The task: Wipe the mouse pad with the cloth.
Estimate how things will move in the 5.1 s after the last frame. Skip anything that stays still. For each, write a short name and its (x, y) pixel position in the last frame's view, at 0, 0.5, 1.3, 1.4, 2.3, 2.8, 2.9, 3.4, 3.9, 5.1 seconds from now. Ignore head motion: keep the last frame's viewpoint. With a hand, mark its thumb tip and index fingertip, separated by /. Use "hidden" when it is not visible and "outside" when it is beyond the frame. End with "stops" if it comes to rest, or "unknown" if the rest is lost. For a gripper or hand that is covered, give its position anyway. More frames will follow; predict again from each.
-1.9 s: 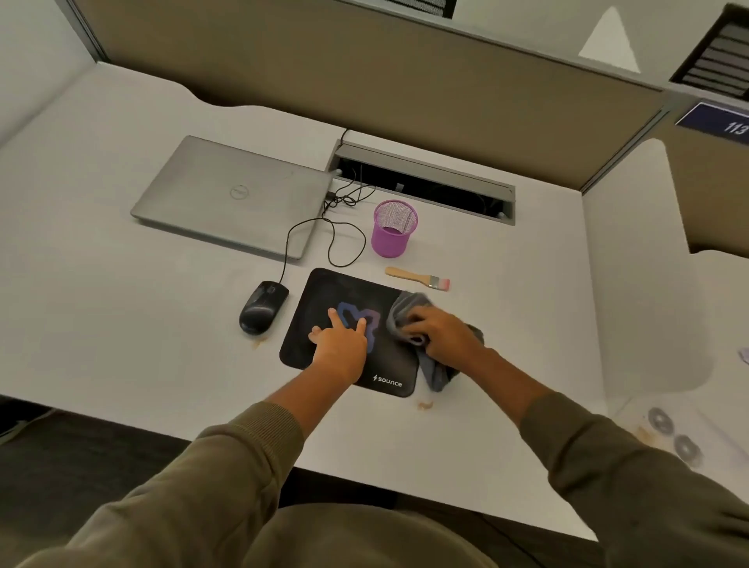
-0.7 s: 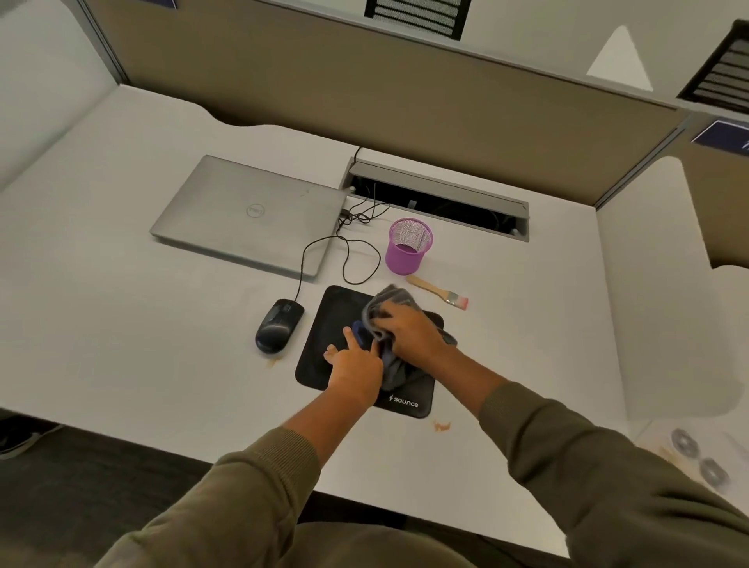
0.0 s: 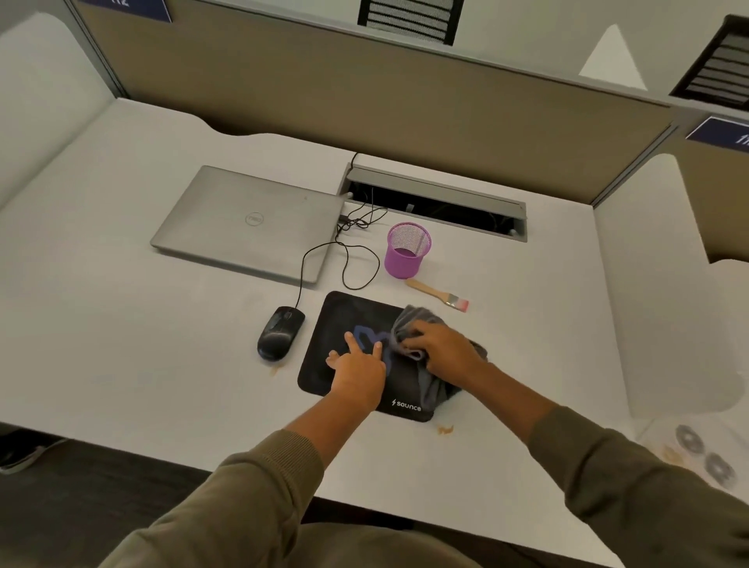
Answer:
gray-blue cloth: (431, 356) (447, 384) (448, 398) (444, 402) (458, 408) (465, 384) (462, 381) (466, 357) (479, 363) (469, 391)
right hand: (424, 359)/(398, 341) (442, 387)/(414, 377) (440, 406)/(411, 397) (434, 411)/(404, 406) (449, 416)/(423, 415) (449, 388)/(423, 375) (447, 382)/(420, 373) (454, 360)/(436, 342) (473, 365)/(449, 347) (465, 398)/(435, 395)

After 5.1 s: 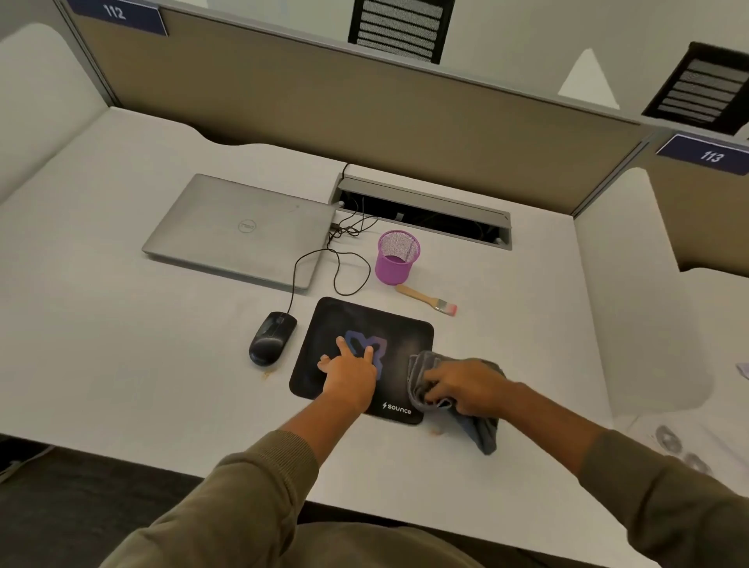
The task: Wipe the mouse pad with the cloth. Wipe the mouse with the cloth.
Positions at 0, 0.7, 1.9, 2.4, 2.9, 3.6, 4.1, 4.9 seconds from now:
gray-blue cloth: (458, 394) (427, 350) (398, 358) (420, 384) (430, 366) (420, 355) (422, 357) (367, 278)
black wired mouse: (273, 338) (273, 338) (273, 338) (273, 338) (273, 338) (273, 337) (278, 335) (281, 307)
right hand: (454, 400)/(425, 398) (423, 353)/(404, 332) (392, 356)/(378, 332) (403, 363)/(403, 362) (451, 327)/(431, 335) (430, 335)/(412, 328) (451, 333)/(432, 319) (374, 257)/(369, 256)

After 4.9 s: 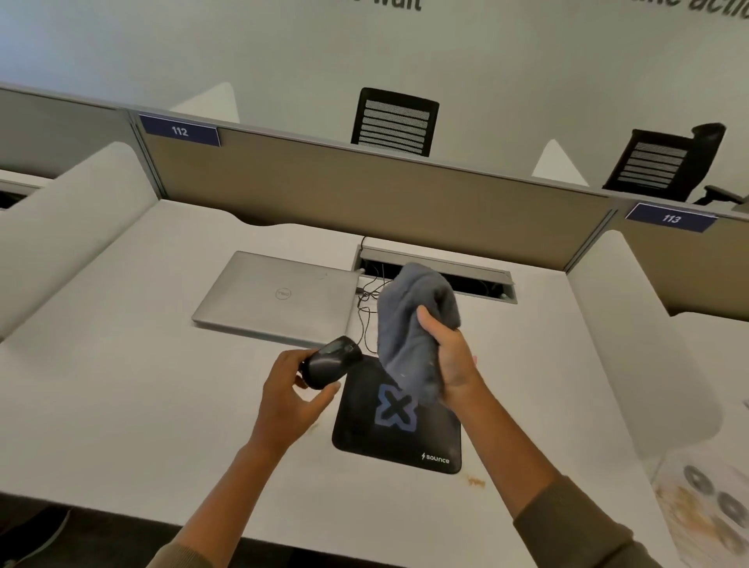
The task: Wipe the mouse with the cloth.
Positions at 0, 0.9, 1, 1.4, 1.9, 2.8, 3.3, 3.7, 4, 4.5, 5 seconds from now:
gray-blue cloth: (412, 330) (376, 313) (380, 308) (395, 285) (397, 279) (387, 277) (413, 260) (415, 267) (373, 292) (374, 296) (390, 307)
black wired mouse: (330, 362) (359, 325) (361, 319) (370, 297) (378, 309) (367, 323) (368, 322) (355, 312) (347, 324) (351, 328) (346, 311)
left hand: (337, 389)/(318, 357) (371, 345)/(350, 299) (372, 339)/(351, 296) (379, 306)/(364, 276) (376, 277)/(390, 270) (370, 282)/(392, 292) (360, 284)/(378, 304) (336, 277)/(363, 296) (318, 269)/(362, 290) (315, 270)/(366, 296) (308, 270)/(354, 290)
right hand: (419, 312)/(410, 312) (385, 306)/(371, 299) (389, 304)/(374, 296) (402, 289)/(386, 281) (394, 290)/(386, 272) (380, 279)/(381, 260) (411, 251)/(405, 254) (411, 261)/(405, 246) (365, 302)/(365, 269) (366, 301)/(362, 276) (380, 295)/(380, 288)

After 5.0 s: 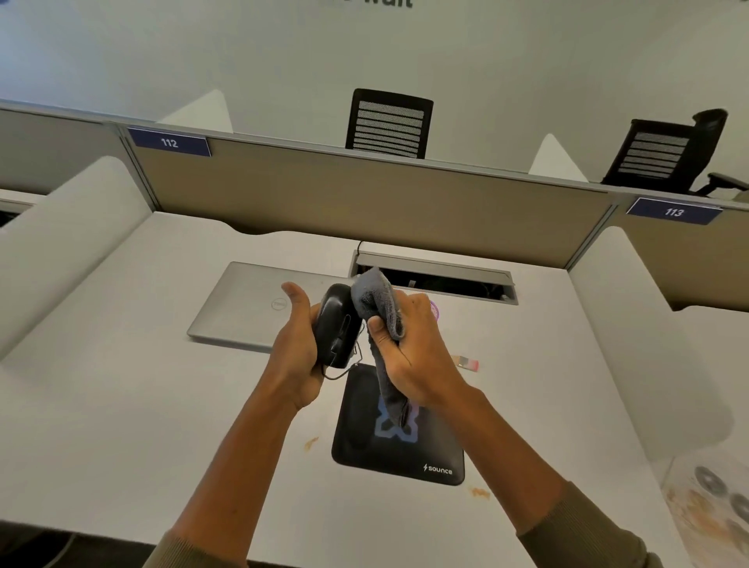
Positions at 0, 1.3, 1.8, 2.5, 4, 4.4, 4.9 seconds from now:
gray-blue cloth: (382, 322) (392, 333) (355, 323) (352, 365) (369, 336) (395, 368) (378, 360)
black wired mouse: (337, 327) (328, 316) (328, 313) (328, 309) (351, 379) (339, 351) (334, 330)
left hand: (296, 288)/(344, 305) (294, 291)/(313, 300) (319, 293)/(362, 298) (303, 294)/(353, 312) (328, 332)/(366, 328) (309, 319)/(345, 327) (299, 308)/(330, 319)
right hand: (370, 312)/(371, 302) (387, 362)/(388, 316) (347, 363)/(344, 312) (353, 405)/(335, 353) (366, 371)/(359, 322) (387, 391)/(384, 362) (366, 391)/(373, 337)

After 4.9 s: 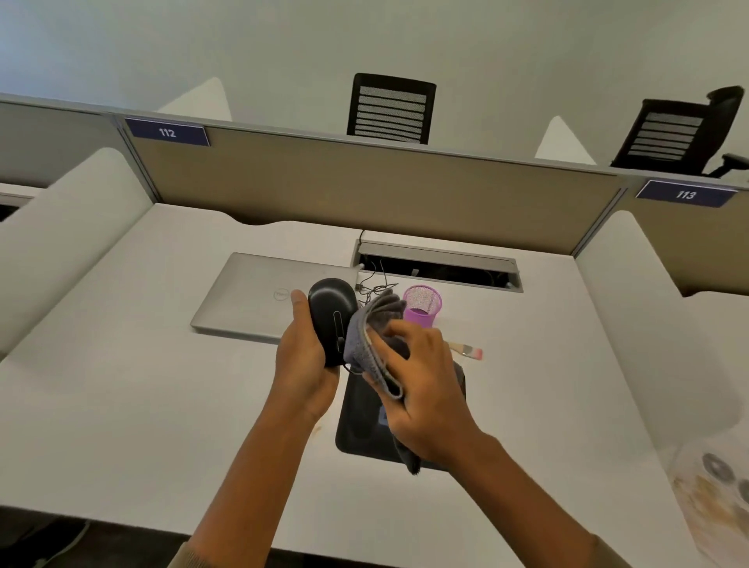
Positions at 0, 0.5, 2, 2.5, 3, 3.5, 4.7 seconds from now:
gray-blue cloth: (378, 349) (404, 377) (390, 377) (385, 371) (385, 365) (375, 361) (365, 375)
black wired mouse: (334, 320) (316, 309) (289, 352) (287, 359) (295, 363) (286, 369) (266, 370)
left hand: (297, 298)/(330, 308) (280, 293)/(297, 301) (282, 357)/(283, 347) (280, 365)/(282, 357) (287, 373)/(284, 359) (277, 380)/(275, 367) (254, 385)/(253, 370)
right hand: (367, 380)/(372, 326) (417, 331)/(398, 340) (385, 381)/(388, 341) (383, 361)/(386, 342) (398, 360)/(386, 352) (381, 386)/(401, 360) (384, 380)/(396, 350)

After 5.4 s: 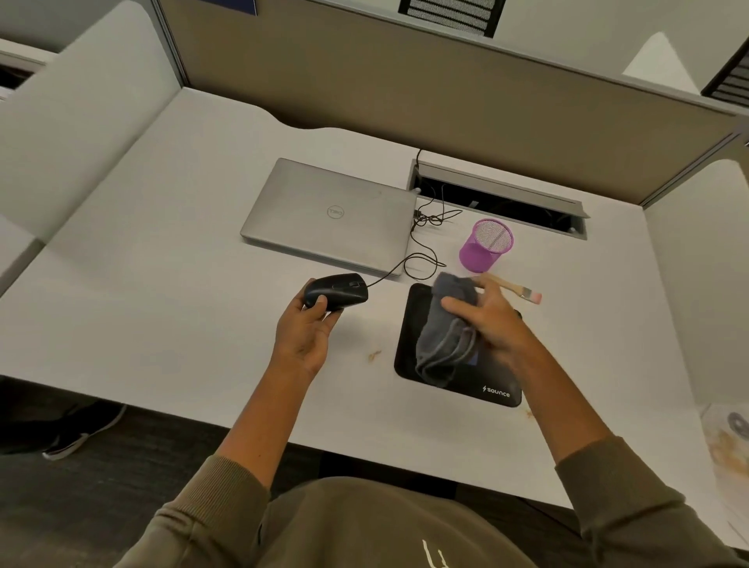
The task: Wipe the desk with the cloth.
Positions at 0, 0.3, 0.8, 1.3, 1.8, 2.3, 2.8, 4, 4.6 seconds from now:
gray-blue cloth: (448, 328) (407, 354) (397, 380) (401, 416) (464, 428) (530, 454) (561, 450) (678, 461) (594, 377)
black wired mouse: (336, 290) (334, 294) (328, 295) (333, 296) (352, 303) (381, 316) (401, 317) (420, 310) (436, 314)
black mouse pad with logo: (459, 344) (459, 344) (461, 346) (462, 351) (465, 353) (468, 354) (476, 355) stops
left hand: (325, 304)/(321, 289) (323, 307)/(318, 291) (316, 308)/(313, 293) (321, 311)/(319, 296) (341, 318)/(336, 302) (370, 331)/(363, 314) (388, 332)/(384, 315) (407, 325)/(402, 312) (422, 324)/(418, 316)
right hand: (444, 300)/(459, 283) (392, 332)/(386, 315) (386, 369)/(370, 345) (393, 406)/(376, 377) (465, 438)/(428, 427) (517, 431)/(511, 407) (566, 416)/(567, 406) (687, 443)/(694, 424) (592, 355)/(599, 333)

